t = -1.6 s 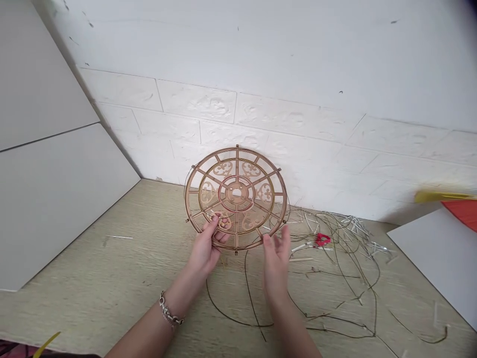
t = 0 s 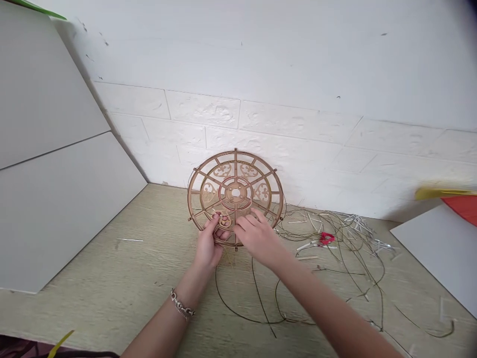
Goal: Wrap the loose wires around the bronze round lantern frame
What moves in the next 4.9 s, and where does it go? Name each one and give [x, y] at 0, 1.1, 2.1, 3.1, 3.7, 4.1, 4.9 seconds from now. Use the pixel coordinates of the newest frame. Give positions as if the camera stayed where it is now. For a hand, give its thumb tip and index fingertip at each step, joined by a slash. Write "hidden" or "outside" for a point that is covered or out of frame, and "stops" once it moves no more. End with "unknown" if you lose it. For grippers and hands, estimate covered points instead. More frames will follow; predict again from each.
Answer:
bronze round lantern frame: [236, 194] [241, 195] [263, 207] [246, 195] stops
left hand: [221, 217]/[220, 215] [222, 217]/[223, 215] [221, 218]/[232, 216] [232, 223]/[231, 220] [230, 222]/[230, 219] [227, 220]/[227, 218] [227, 220]/[226, 217]
right hand: [240, 229]/[237, 233] [295, 218]/[306, 209] [296, 222]/[293, 218] [290, 231]/[315, 221] [250, 234]/[248, 239] [246, 230]/[246, 235] [246, 235]/[245, 238]

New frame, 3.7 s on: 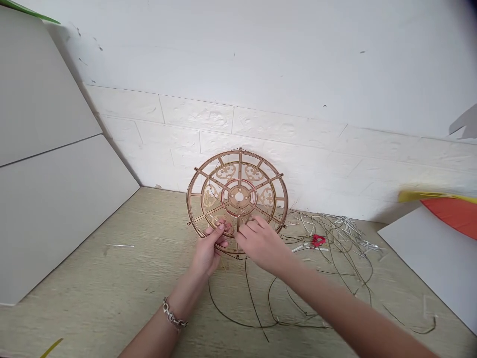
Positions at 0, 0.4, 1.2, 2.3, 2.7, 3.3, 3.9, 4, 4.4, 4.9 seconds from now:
bronze round lantern frame: [238, 199] [233, 195] [237, 196] [232, 194] [231, 194] [227, 191] [239, 199] [242, 202] [249, 196] [239, 193]
left hand: [223, 226]/[223, 222] [220, 224]/[220, 222] [220, 223]/[220, 220] [217, 221]/[216, 218] [216, 220]/[216, 217] [214, 221]/[213, 217] [217, 223]/[218, 220] [218, 224]/[218, 223] [194, 217]/[215, 218] [214, 226]/[222, 221]
right hand: [243, 237]/[241, 242] [239, 233]/[239, 238] [239, 238]/[238, 241] [236, 233]/[233, 237] [233, 238]/[234, 242] [234, 229]/[228, 230] [300, 193]/[285, 195] [284, 196]/[276, 195] [287, 202]/[285, 198] [273, 212]/[272, 209]

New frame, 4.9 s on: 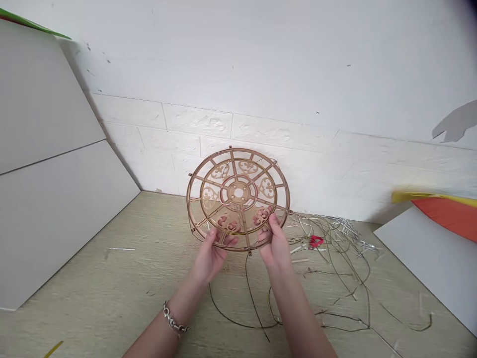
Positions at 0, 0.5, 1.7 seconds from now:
bronze round lantern frame: [238, 195] [233, 198] [226, 196]
right hand: [271, 213]/[270, 211] [284, 220]/[301, 213] [237, 228]/[235, 234]

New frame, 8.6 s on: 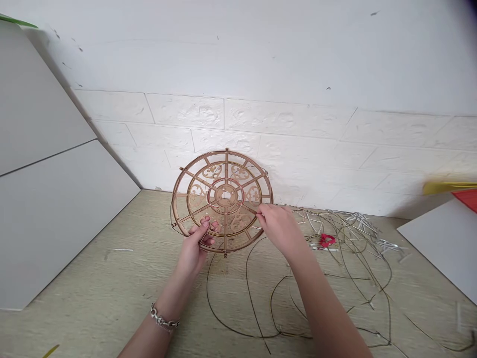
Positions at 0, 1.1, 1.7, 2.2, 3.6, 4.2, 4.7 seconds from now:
bronze round lantern frame: [224, 198] [239, 207] [242, 209] [242, 210] [232, 202] [222, 195] [219, 192]
thin gold wire: hidden hidden hidden hidden hidden [245, 243] [231, 245]
left hand: [209, 223]/[210, 222] [216, 229]/[217, 225] [219, 231]/[220, 226] [218, 231]/[220, 227] [209, 224]/[212, 222] [205, 222]/[206, 217] [204, 222]/[204, 217]
right hand: [261, 213]/[260, 219] [294, 193]/[292, 195] [291, 194]/[290, 198] [291, 196]/[290, 198] [291, 193]/[301, 181] [231, 248]/[233, 251] [227, 246]/[226, 250]

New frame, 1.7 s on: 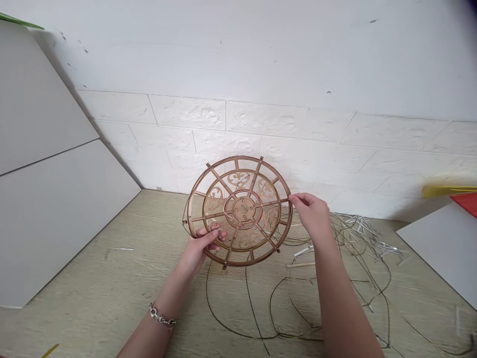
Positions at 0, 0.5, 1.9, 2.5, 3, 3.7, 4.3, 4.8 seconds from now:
bronze round lantern frame: [242, 210] [243, 210] [233, 203] [222, 195] [219, 192] [221, 194] [212, 190] [216, 191]
thin gold wire: hidden hidden hidden [245, 244] [231, 246] [234, 246] [252, 245] [263, 231]
left hand: [220, 231]/[221, 227] [218, 231]/[220, 227] [210, 224]/[213, 222] [206, 222]/[206, 217] [205, 222]/[205, 217] [206, 222]/[206, 218] [198, 218]/[199, 215] [201, 220]/[202, 216]
right hand: [292, 196]/[290, 199] [291, 197]/[290, 200] [291, 194]/[302, 183] [231, 248]/[233, 251] [228, 246]/[226, 250] [235, 240]/[239, 253] [265, 252]/[265, 254] [276, 226]/[274, 230]

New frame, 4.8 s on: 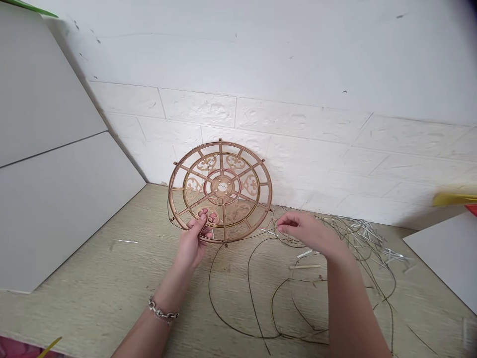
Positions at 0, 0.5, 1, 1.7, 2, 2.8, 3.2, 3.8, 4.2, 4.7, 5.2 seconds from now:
bronze round lantern frame: [222, 188] [225, 190] [227, 191] [227, 192] [229, 192] [229, 194] [228, 192] [226, 192] [227, 192] [230, 194] [227, 187]
thin gold wire: [268, 231] [271, 217] [269, 216] [271, 216] [271, 217] [269, 219] [270, 219] [269, 217] [275, 209] [278, 214] [282, 212]
left hand: [206, 217]/[207, 213] [209, 217]/[209, 217] [211, 218]/[211, 216] [210, 218]/[211, 214] [211, 218]/[212, 215] [212, 218]/[213, 214] [212, 218]/[213, 215] [211, 219]/[212, 214] [211, 219]/[212, 216] [210, 220]/[210, 220] [182, 215]/[203, 209]
right hand: [281, 226]/[279, 230] [277, 216]/[271, 217] [274, 215]/[270, 217] [276, 214]/[272, 218] [275, 214]/[268, 215] [273, 218]/[268, 223] [272, 216]/[273, 221] [270, 214]/[276, 230] [272, 215]/[272, 225] [272, 221]/[267, 211] [277, 222]/[277, 214]

